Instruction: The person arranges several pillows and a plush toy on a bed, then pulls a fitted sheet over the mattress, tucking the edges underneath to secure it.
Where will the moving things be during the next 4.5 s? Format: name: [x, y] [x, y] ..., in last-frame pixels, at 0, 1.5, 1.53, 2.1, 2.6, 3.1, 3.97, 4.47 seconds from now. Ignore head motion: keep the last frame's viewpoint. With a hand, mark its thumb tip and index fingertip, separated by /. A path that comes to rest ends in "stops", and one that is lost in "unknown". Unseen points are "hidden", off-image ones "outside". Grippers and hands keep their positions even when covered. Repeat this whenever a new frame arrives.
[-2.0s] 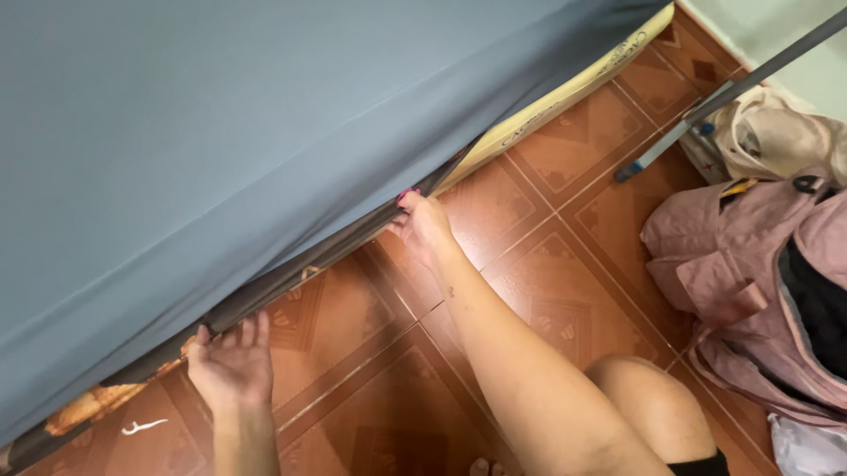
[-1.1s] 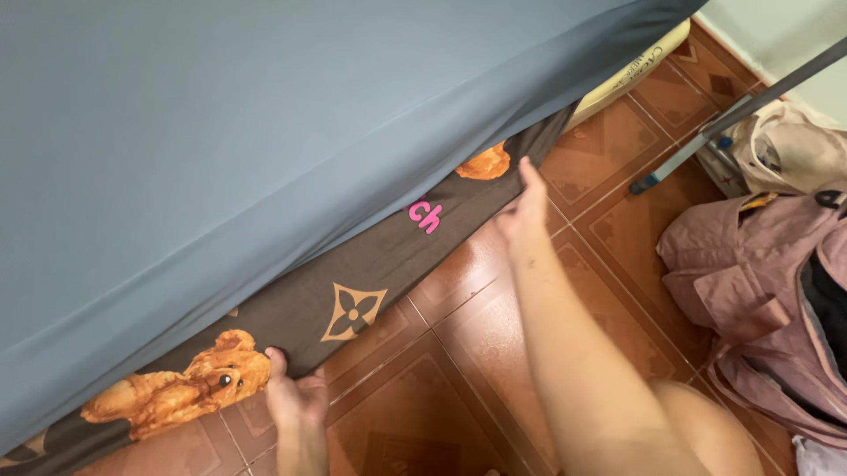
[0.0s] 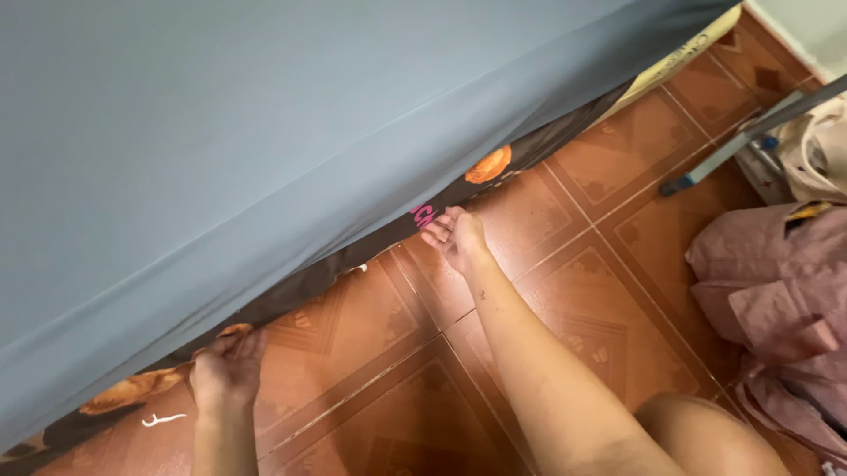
brown teddy-bear print sheet: [351, 260] [351, 275] [349, 274] [390, 263] [416, 235] [422, 234] [577, 236] [577, 236]
left hand: [233, 340]/[234, 328] [221, 345]/[209, 328] [225, 352]/[214, 334] [310, 229]/[289, 157] [370, 201]/[332, 119] [362, 210]/[322, 131] unknown
right hand: [450, 211]/[441, 212] [452, 217]/[446, 214] [452, 219]/[445, 217] [519, 187]/[528, 175] [543, 159]/[543, 171] [538, 170]/[541, 171] [582, 151]/[606, 125] [556, 160]/[593, 130]

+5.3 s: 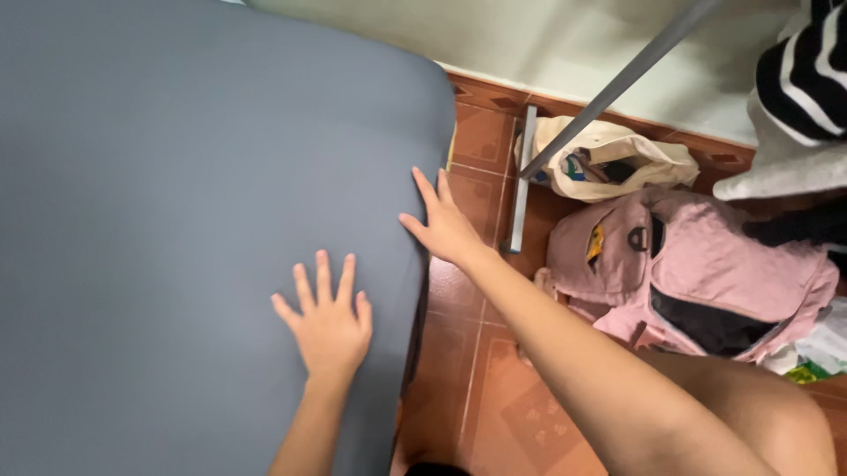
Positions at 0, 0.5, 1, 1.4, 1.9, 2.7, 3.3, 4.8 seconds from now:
brown teddy-bear print sheet: [414, 344] [414, 344] [414, 344] [414, 344] [442, 340] [424, 347] [435, 359] [421, 363]
mattress with blue-gray fitted sheet: [212, 238] [212, 238] [276, 234] [258, 260] [263, 311] [245, 222] [259, 230] [278, 225]
left hand: [360, 295]/[349, 256] [399, 358]/[388, 322] [400, 381]/[386, 349] [485, 258]/[490, 238] [411, 206]/[405, 188] [409, 239]/[400, 230] [420, 260]/[412, 248] [416, 295]/[423, 276]
right hand: [402, 219]/[418, 166] [458, 101]/[475, 73] [496, 128]/[477, 157] [432, 204]/[415, 209] [410, 213]/[392, 194] [403, 261]/[398, 266] [405, 236]/[389, 239] [409, 242]/[389, 248]

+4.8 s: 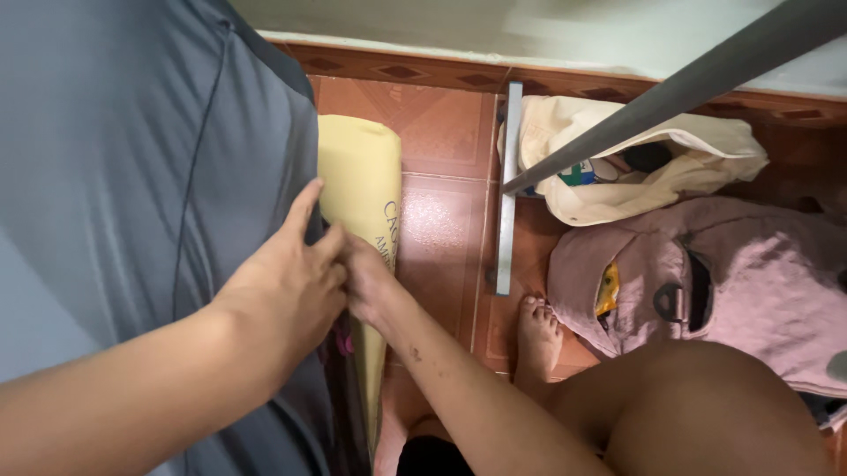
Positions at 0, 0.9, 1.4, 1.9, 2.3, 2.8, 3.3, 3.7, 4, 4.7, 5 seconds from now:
brown teddy-bear print sheet: [344, 383] [346, 402] [353, 369] [365, 366] [373, 361] [368, 335] [339, 351] [314, 365] [308, 361] [298, 353] [296, 351]
mattress with blue-gray fitted sheet: [146, 212] [149, 206] [144, 216] [152, 244] [149, 249] [167, 239] [148, 243] [91, 269] stops
left hand: [280, 342]/[312, 299] [305, 334]/[320, 306] [296, 327]/[322, 292] [301, 330]/[329, 286] [324, 317]/[319, 307] [346, 286]/[348, 257] [384, 308]/[391, 268] [278, 301]/[261, 237] [202, 397]/[172, 353] outside outside
right hand: [337, 226]/[315, 231] [327, 280]/[309, 274] [351, 248]/[331, 244] [351, 258]/[335, 257] [352, 261]/[340, 257] [392, 159]/[364, 138] [377, 84]/[357, 92] outside [283, 23]/outside [372, 114]/[387, 91] [371, 153]/[371, 150]

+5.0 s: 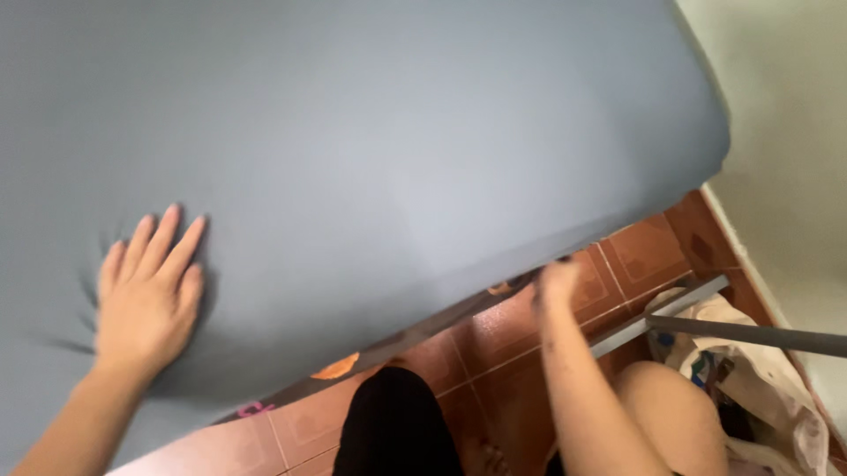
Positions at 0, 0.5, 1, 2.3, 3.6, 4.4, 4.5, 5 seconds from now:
brown teddy-bear print sheet: [404, 337] [375, 316] [351, 337] [253, 316] [261, 254] [299, 254] [301, 255] [349, 251]
left hand: [187, 273]/[188, 224] [152, 274]/[150, 227] [408, 345]/[409, 322] [179, 306]/[159, 303] [134, 294]/[164, 271] [268, 283]/[257, 274] [276, 276]/[270, 265] [309, 269]/[295, 261]
right hand: [545, 249]/[543, 246] [466, 250]/[465, 240] [519, 215]/[520, 204] [255, 330]/[253, 327] [214, 308]/[207, 314] [423, 226]/[420, 226] [450, 223]/[442, 223] [462, 210]/[472, 211]

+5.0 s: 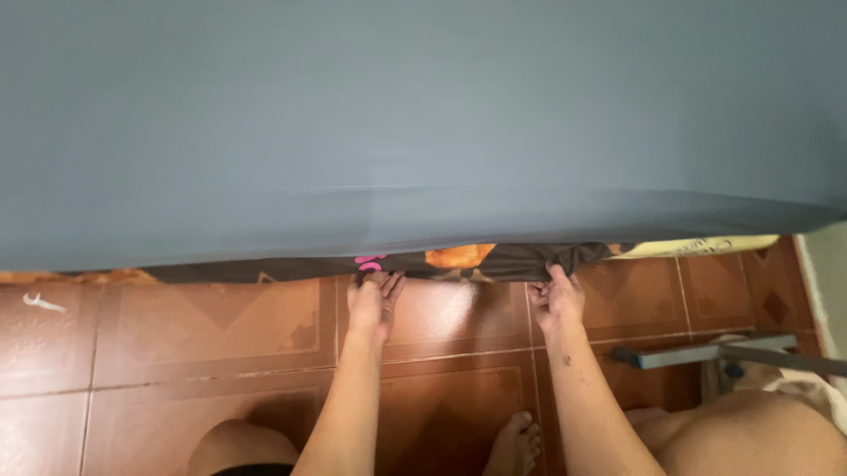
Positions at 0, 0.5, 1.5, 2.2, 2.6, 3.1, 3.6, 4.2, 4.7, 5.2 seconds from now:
brown teddy-bear print sheet: [404, 264] [404, 271] [326, 265] stops
left hand: [383, 275]/[369, 262] [379, 277]/[375, 262] [192, 257]/[186, 242] outside outside outside outside outside outside outside
right hand: [549, 262]/[556, 266] [542, 275]/[532, 275] [380, 287]/[371, 272] [34, 276]/[17, 159] outside outside outside outside outside outside

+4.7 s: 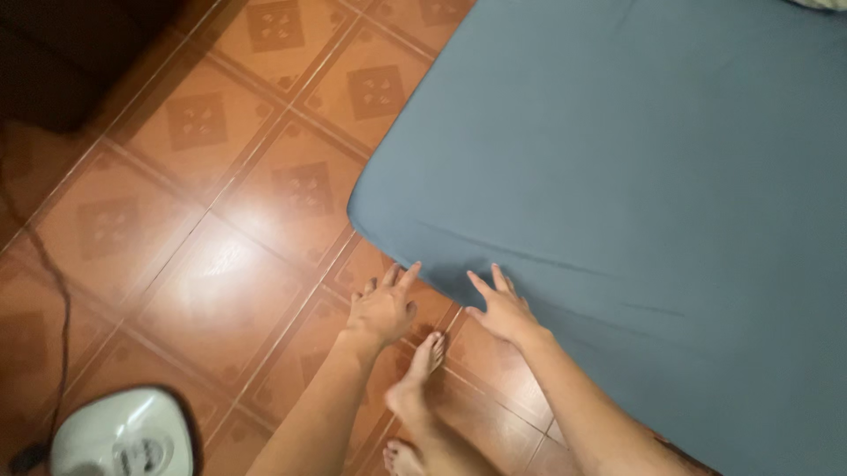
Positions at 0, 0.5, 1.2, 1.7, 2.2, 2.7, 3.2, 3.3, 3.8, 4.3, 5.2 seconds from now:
mattress with blue-gray fitted sheet: [642, 198] [642, 198] [642, 198] [642, 198] [642, 198] [642, 198] [642, 198] [642, 198] [642, 198] [642, 198] [652, 149]
left hand: [411, 310]/[413, 265] [410, 265]/[418, 238] [408, 222]/[415, 200] [364, 246]/[362, 228] [355, 245]/[343, 229] [348, 192]/[336, 167] [479, 182]/[486, 147] [506, 189]/[517, 149] [498, 158]/[509, 131] [419, 119]/[412, 98] [418, 150]/[441, 140]
right hand: [468, 315]/[471, 275] [427, 264]/[443, 224] [438, 227]/[464, 198] [473, 264]/[493, 237] [489, 238]/[484, 211] [588, 234]/[604, 206] [531, 210]/[564, 180] [496, 216]/[526, 169] [485, 222]/[518, 167] [490, 216]/[497, 165] [496, 227]/[511, 170]

